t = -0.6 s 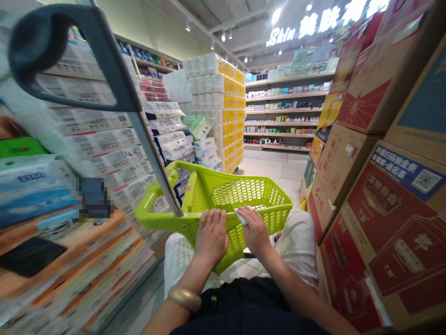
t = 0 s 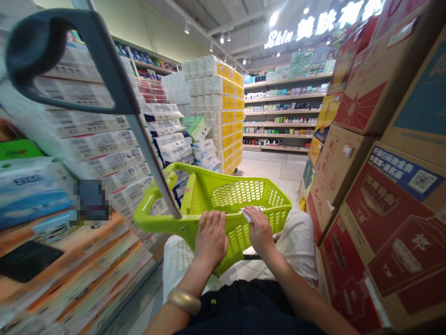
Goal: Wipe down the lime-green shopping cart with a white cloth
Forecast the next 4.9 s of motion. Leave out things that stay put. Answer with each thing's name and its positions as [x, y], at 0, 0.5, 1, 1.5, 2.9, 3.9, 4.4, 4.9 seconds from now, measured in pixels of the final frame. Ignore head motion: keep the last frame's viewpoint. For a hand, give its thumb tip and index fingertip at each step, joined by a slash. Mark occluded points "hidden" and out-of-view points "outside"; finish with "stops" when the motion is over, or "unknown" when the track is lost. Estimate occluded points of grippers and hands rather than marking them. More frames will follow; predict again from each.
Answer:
white cloth: [246, 215] [242, 217] [236, 219] [235, 219] [240, 218] [249, 215] [247, 215] [241, 217]

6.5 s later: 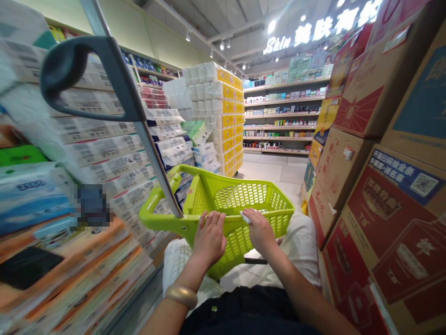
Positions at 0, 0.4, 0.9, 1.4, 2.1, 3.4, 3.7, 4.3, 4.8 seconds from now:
white cloth: [245, 218] [248, 217] [249, 219] [251, 220] [242, 222] [247, 220] [254, 220] [246, 221] [237, 222]
left hand: [221, 234]/[226, 215] [213, 227]/[218, 212] [224, 231]/[227, 211] stops

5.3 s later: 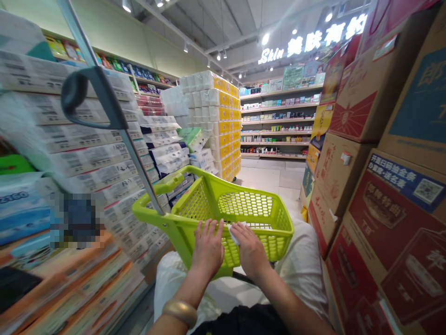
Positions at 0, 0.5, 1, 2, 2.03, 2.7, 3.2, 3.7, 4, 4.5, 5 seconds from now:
white cloth: [234, 234] [238, 233] [251, 230] [255, 231] [253, 232] [254, 233] [258, 232] [264, 229] [254, 233] stops
left hand: [219, 242]/[223, 221] [219, 242]/[223, 221] [219, 242]/[223, 220] [220, 243]/[223, 221] [220, 243]/[223, 221] [220, 244]/[223, 221] [221, 245]/[228, 223] [231, 246]/[234, 223] [232, 247]/[233, 223] [231, 250]/[233, 224] [231, 251]/[233, 224]
right hand: [246, 241]/[231, 229] [248, 241]/[233, 228] [257, 240]/[244, 226] [261, 241]/[248, 226] [259, 241]/[246, 226] [261, 242]/[248, 227] [265, 241]/[252, 227] [271, 238]/[258, 225] [264, 240]/[251, 226] stops

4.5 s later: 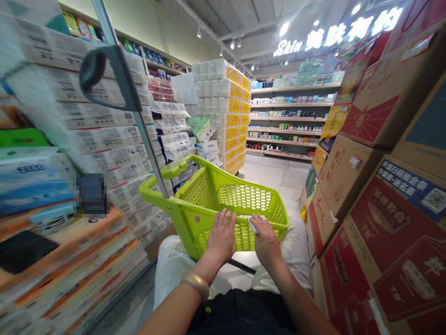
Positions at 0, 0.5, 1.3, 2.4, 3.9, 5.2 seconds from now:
white cloth: [253, 224] [255, 225] [262, 224] [252, 225] [261, 223] [263, 224]
right hand: [260, 233]/[248, 219] [262, 233]/[251, 219] [267, 231]/[257, 218] [260, 233]/[247, 220] [266, 231]/[255, 218] [269, 232]/[259, 219]

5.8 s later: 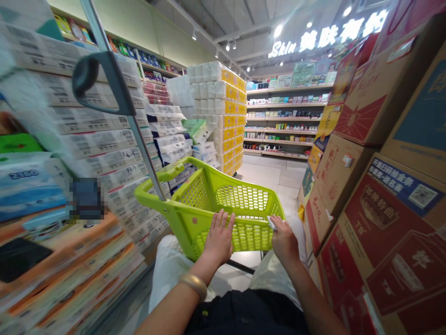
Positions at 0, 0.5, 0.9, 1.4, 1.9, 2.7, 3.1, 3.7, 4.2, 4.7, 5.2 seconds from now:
white cloth: [272, 223] [274, 222] [277, 220] [277, 220] [277, 221] [240, 245] [247, 235] [229, 245] [233, 244] [231, 245] [240, 241]
left hand: [230, 242]/[234, 214] [232, 240]/[236, 212] [235, 237]/[239, 212] [235, 239]/[240, 213] [233, 237]/[239, 211] [230, 258]/[237, 228] [223, 254]/[222, 227] [221, 244]/[220, 227] [222, 245]/[220, 228] [221, 246]/[219, 229] [218, 247]/[218, 230]
right hand: [274, 232]/[263, 217] [276, 230]/[266, 216] [279, 229]/[270, 216] [282, 228]/[272, 215] [281, 227]/[271, 217] [245, 250]/[232, 234] [253, 244]/[239, 231] [240, 249]/[225, 237] [244, 248]/[230, 235] [244, 249]/[228, 237] [247, 249]/[232, 236]

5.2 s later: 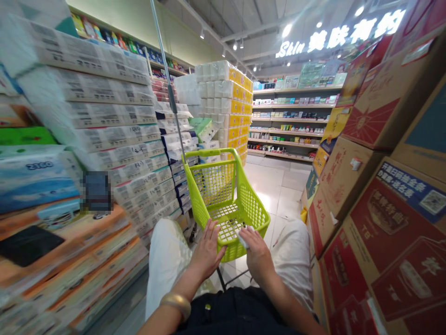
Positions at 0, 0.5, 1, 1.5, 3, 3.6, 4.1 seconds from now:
white cloth: [243, 239] [250, 235] [249, 236] [247, 236] [227, 248] [238, 241] [233, 246]
right hand: [250, 247]/[236, 234] [254, 245]/[241, 230] [253, 244]/[240, 231] [253, 245]/[239, 232] [235, 253]/[218, 242] [247, 248]/[231, 236] [245, 251]/[228, 239]

